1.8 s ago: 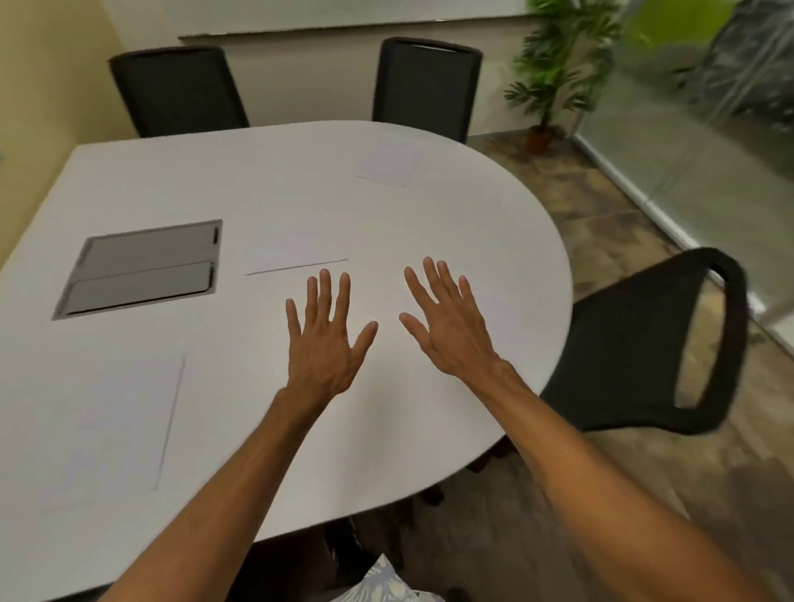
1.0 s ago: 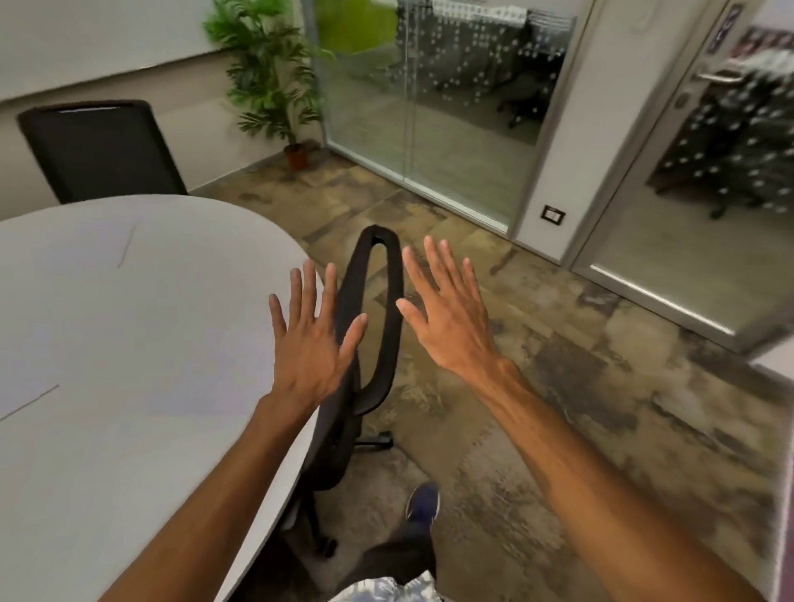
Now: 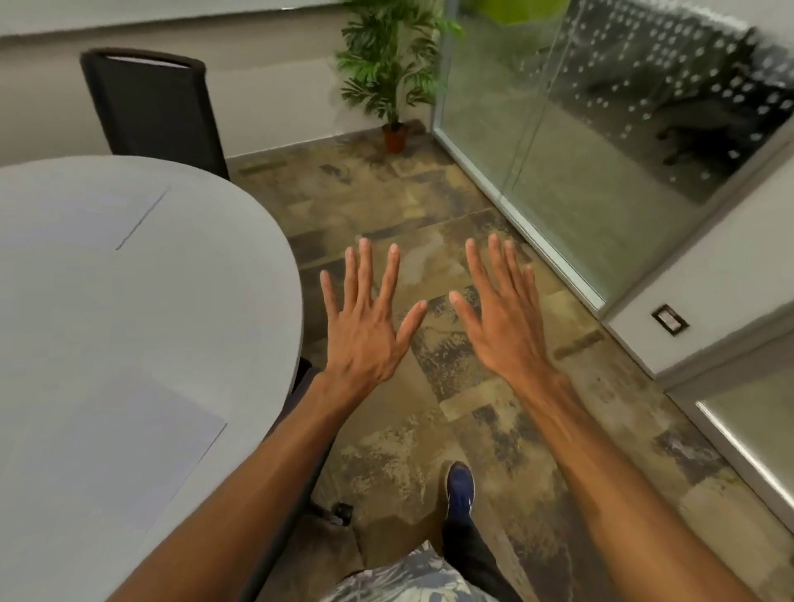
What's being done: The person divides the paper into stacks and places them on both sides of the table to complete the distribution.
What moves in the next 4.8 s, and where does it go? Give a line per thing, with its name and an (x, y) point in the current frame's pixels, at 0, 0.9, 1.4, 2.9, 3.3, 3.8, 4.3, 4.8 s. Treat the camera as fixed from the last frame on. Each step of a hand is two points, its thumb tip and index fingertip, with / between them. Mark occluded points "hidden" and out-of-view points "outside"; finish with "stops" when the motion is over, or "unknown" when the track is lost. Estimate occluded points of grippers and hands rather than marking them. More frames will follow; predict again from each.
left hand: (420, 303)/(388, 249) (351, 128)/(319, 100) (305, 75)/(279, 53) outside outside (61, 2)/outside outside outside
right hand: (457, 292)/(479, 242) (381, 125)/(382, 90) (329, 73)/(327, 45) outside outside outside outside outside

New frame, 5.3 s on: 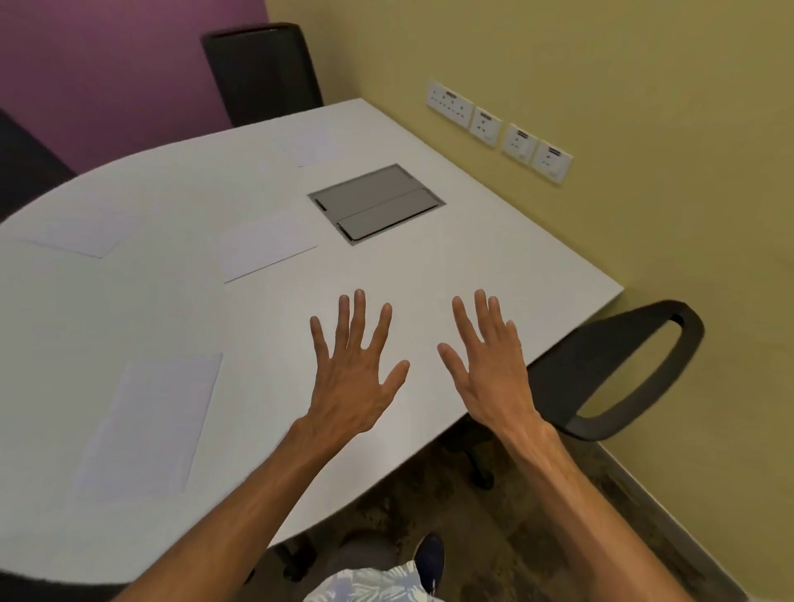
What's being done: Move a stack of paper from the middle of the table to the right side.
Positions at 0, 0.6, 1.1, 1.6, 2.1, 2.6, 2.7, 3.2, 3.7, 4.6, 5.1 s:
thin stack of white paper: (263, 245) (263, 245) (263, 245) (263, 245) (263, 245) (261, 244) (260, 245) (262, 247) (271, 249) (369, 257) (437, 281)
left hand: (407, 361)/(383, 306) (357, 291)/(325, 255) (291, 245)/(261, 225) (248, 258)/(212, 256) (231, 262)/(214, 276) (232, 265)/(222, 277) (233, 267)/(226, 273) (234, 276)/(231, 269) (235, 280)/(232, 274) (319, 263)/(316, 264) (404, 284)/(400, 284)
right hand: (443, 345)/(462, 298) (388, 266)/(395, 230) (325, 230)/(327, 205) (306, 234)/(321, 222) (301, 249)/(308, 243) (301, 250)/(308, 241) (301, 251)/(309, 241) (310, 238)/(319, 233) (322, 248)/(324, 243) (407, 285)/(409, 283) (470, 319)/(475, 313)

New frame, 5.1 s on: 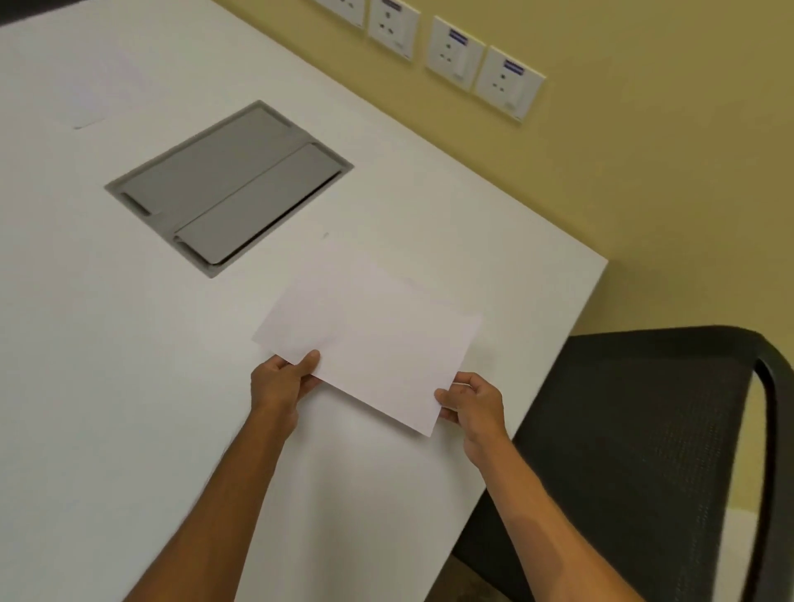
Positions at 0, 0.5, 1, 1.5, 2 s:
thin stack of white paper: (370, 333) (405, 341) stops
left hand: (316, 355)/(309, 353) (363, 347)/(353, 347) (345, 340)/(324, 339) (382, 368)/(344, 331) (376, 364)/(336, 330)
right hand: (437, 395)/(443, 381) (465, 396)/(478, 365) (450, 402)/(471, 361) (447, 401)/(469, 358) (447, 402)/(470, 354)

